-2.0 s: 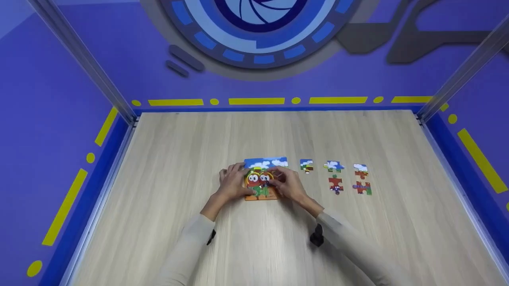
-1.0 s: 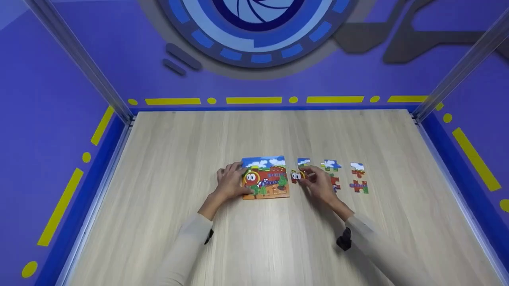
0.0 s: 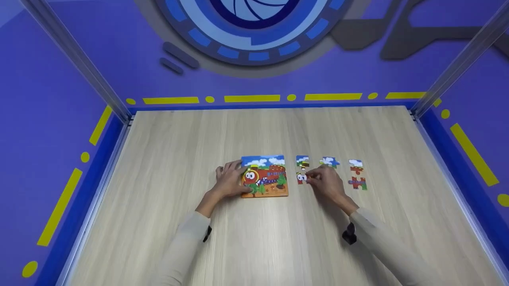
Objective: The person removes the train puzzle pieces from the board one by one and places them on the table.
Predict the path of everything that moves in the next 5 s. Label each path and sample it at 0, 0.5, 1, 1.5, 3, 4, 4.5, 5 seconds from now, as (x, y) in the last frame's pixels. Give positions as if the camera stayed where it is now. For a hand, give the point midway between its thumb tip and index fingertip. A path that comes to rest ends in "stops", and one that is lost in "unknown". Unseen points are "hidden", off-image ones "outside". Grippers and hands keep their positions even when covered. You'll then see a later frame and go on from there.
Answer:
corner puzzle piece with cactus and rock: (281, 188) (281, 188) (280, 190) (278, 189) (279, 186) (319, 191) (351, 199) (362, 202)
right hand: (309, 180) (310, 179) (285, 184) (280, 185) (280, 185) (320, 190) (352, 198) (363, 203)

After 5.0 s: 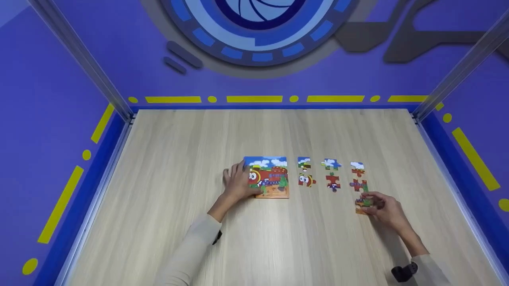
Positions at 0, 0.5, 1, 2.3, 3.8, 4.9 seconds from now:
orange and green edge puzzle piece: (268, 191) (268, 191) (268, 191) (264, 192) (265, 190) (293, 191)
right hand: (364, 205) (364, 205) (355, 197) (269, 188) (269, 189) (295, 192)

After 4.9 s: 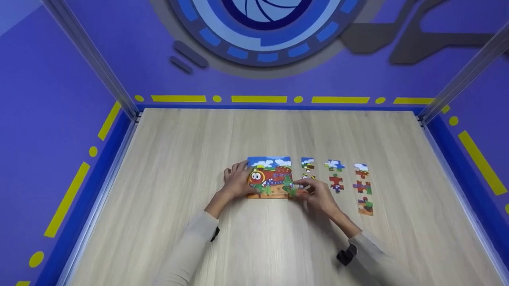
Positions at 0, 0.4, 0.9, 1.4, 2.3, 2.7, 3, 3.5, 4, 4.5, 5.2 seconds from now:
orange and green edge puzzle piece: (296, 191) (316, 197) (332, 202) (337, 202) stops
right hand: (298, 192) (317, 197) (332, 202) (339, 202) (341, 202) (333, 200) (319, 197) (290, 193) (270, 190) (264, 190) (264, 190)

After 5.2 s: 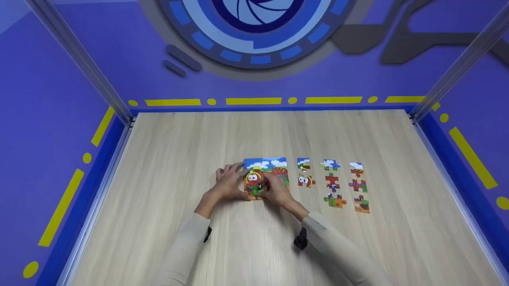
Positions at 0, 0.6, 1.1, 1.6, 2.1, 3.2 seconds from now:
corner puzzle piece with green cactus: (254, 191) (254, 191) (259, 189) (280, 189) (307, 192) (307, 197)
right hand: (261, 191) (261, 191) (265, 188) (287, 189) (312, 194) (314, 199)

